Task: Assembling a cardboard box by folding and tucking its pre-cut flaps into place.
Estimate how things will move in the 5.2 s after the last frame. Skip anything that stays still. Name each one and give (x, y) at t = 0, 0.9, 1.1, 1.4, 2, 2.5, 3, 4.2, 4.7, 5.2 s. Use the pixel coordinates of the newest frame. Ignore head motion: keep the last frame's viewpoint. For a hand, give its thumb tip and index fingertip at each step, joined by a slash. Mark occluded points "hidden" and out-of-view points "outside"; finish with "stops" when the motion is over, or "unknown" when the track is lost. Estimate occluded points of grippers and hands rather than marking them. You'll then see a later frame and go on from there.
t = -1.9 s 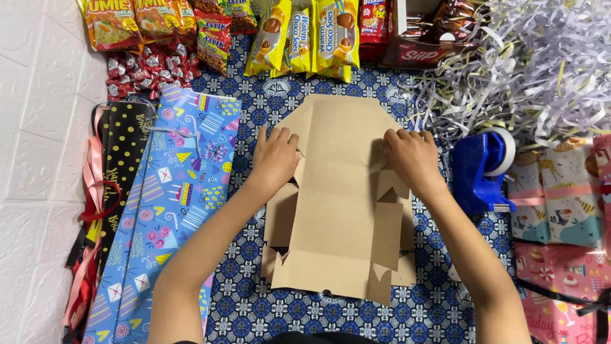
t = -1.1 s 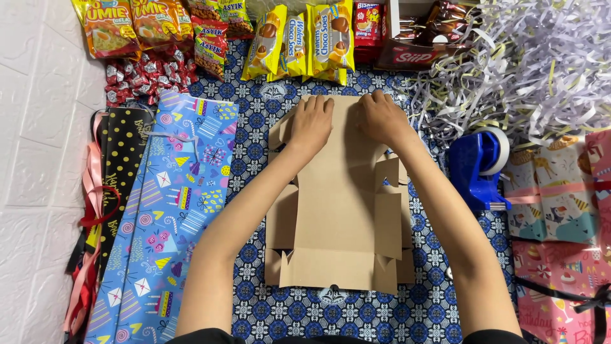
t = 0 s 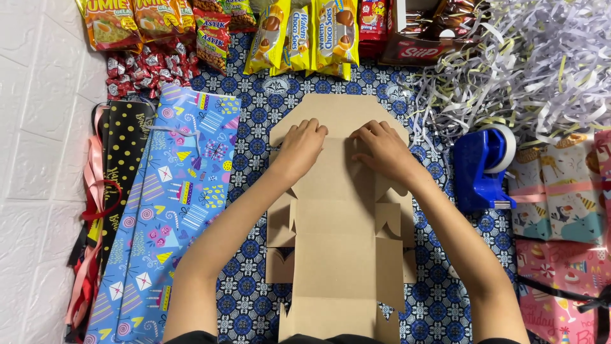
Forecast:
left hand: (319, 148)/(323, 136) (319, 146)/(318, 146) (318, 147)/(319, 149) (318, 149)/(321, 151) (310, 164)/(319, 155) (305, 164)/(318, 153) (305, 161)/(318, 148) (294, 162)/(307, 149) stops
right hand: (355, 158)/(355, 138) (359, 149)/(360, 148) (360, 150)/(359, 153) (363, 155)/(360, 159) (362, 163)/(347, 153) (356, 161)/(342, 153) (352, 157)/(331, 147) (381, 156)/(373, 151) (352, 158)/(333, 149) (374, 162)/(363, 155)

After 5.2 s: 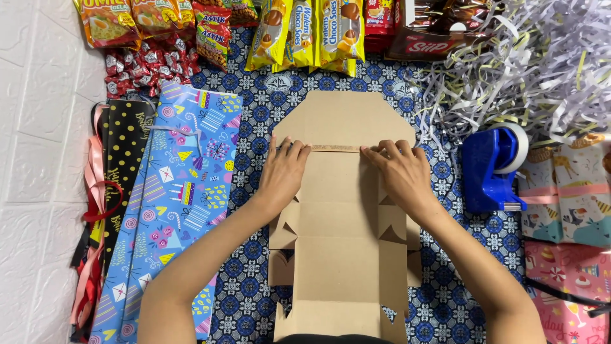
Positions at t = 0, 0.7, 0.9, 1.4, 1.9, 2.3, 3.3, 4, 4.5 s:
brown die-cut cardboard box: (337, 238) (338, 238) (340, 239) (333, 188) (330, 151) (329, 151) (332, 149) (337, 145) (331, 147)
left hand: (296, 162)/(307, 148) (292, 159)/(300, 148) (295, 150)/(298, 149) (252, 152)/(265, 139) (268, 208)/(265, 179) (282, 215)/(276, 189) (276, 203)/(276, 187) (288, 197)/(279, 177) (288, 191)/(287, 175)
right hand: (379, 162)/(368, 154) (388, 164)/(381, 155) (380, 158)/(379, 149) (375, 93)/(376, 89) (391, 154)/(385, 130) (391, 233)/(389, 182) (378, 249)/(384, 185) (386, 195)/(394, 178) (383, 189)/(390, 189)

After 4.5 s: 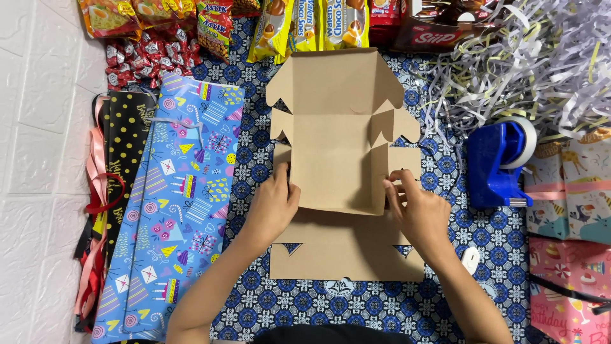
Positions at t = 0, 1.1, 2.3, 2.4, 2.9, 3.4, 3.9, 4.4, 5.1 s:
brown die-cut cardboard box: (333, 141) (339, 152) (340, 152) (340, 152) (345, 145) (348, 144) (351, 144) (353, 143) (358, 145)
left hand: (289, 186)/(288, 170) (316, 199)/(301, 176) (302, 202)/(296, 198) (300, 203)/(296, 204) (300, 199)/(296, 203) (303, 197)/(298, 201) (311, 199)/(308, 203) (313, 197)/(314, 200) (310, 199)/(316, 186)
right hand: (386, 184)/(393, 184) (316, 221)/(321, 193) (314, 209)/(315, 195) (321, 209)/(321, 199) (329, 203)/(322, 200) (324, 201)/(330, 199) (321, 201)/(329, 210) (323, 201)/(331, 208) (323, 201)/(329, 203)

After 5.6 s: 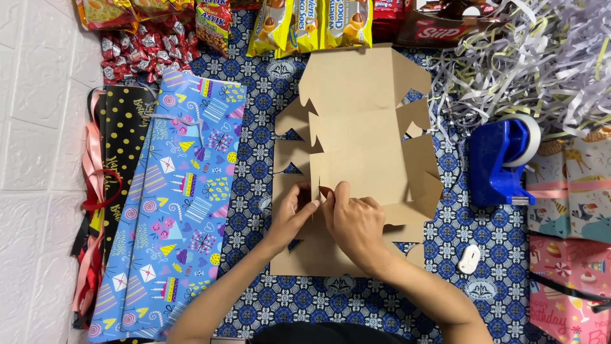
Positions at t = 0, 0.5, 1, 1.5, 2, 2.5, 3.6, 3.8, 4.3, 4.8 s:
left hand: (318, 200)/(320, 184) (330, 211)/(326, 190) (328, 209)/(322, 188) (329, 211)/(321, 190) (330, 205)/(319, 188) (320, 200)/(314, 186) (326, 207)/(321, 194) (319, 205)/(315, 198) (324, 210)/(320, 204) (327, 199)/(312, 177)
right hand: (332, 195)/(337, 203) (333, 204)/(343, 211) (334, 206)/(338, 209) (332, 204)/(338, 209) (328, 190)/(337, 196) (323, 197)/(324, 198) (331, 187)/(340, 197) (329, 189)/(337, 200) (328, 186)/(337, 194) (360, 183)/(358, 171)

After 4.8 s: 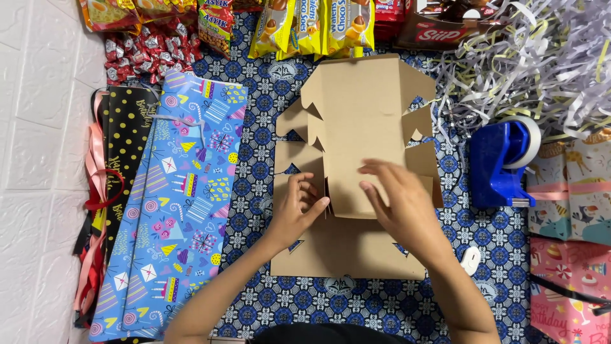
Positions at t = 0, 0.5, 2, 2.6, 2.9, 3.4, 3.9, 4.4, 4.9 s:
brown die-cut cardboard box: (364, 141) (365, 143) (337, 144) (335, 143) stops
left hand: (326, 200)/(311, 178) (313, 185)/(313, 163) (368, 206)/(365, 195) (361, 203)/(364, 193) (359, 205)/(364, 194) (363, 197)/(362, 198) (359, 200)/(358, 200) (359, 196)/(362, 196) (359, 198)/(362, 190)
right hand: (359, 184)/(358, 172) (416, 189)/(422, 178) (385, 192)/(376, 179) (388, 191)/(369, 190) (377, 194)/(369, 185) (376, 198)/(370, 182) (372, 206)/(377, 185) (371, 200)/(369, 192) (374, 201)/(367, 195)

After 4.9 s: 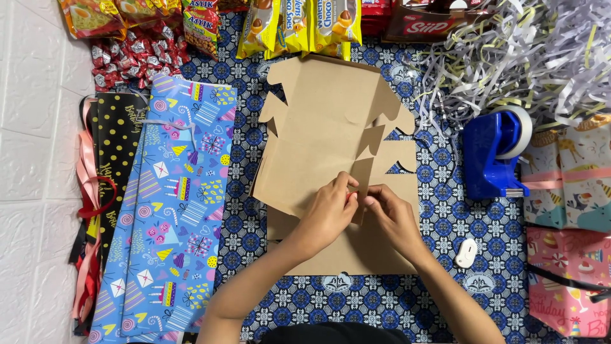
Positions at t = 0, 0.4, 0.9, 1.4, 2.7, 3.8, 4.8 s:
brown die-cut cardboard box: (321, 142) (320, 142) (318, 143) (318, 143) (322, 144) (327, 146) (342, 159)
left hand: (351, 195)/(354, 187) (350, 199)/(358, 185) (346, 197)/(348, 187) (342, 205)/(335, 210) (357, 208)/(351, 209) (296, 181)/(277, 150) (308, 213)/(301, 182)
right hand: (366, 198)/(359, 192) (359, 196)/(358, 187) (358, 198)/(354, 188) (355, 196)/(353, 191) (368, 192)/(370, 211) (368, 207)/(377, 206) (387, 215)/(394, 191)

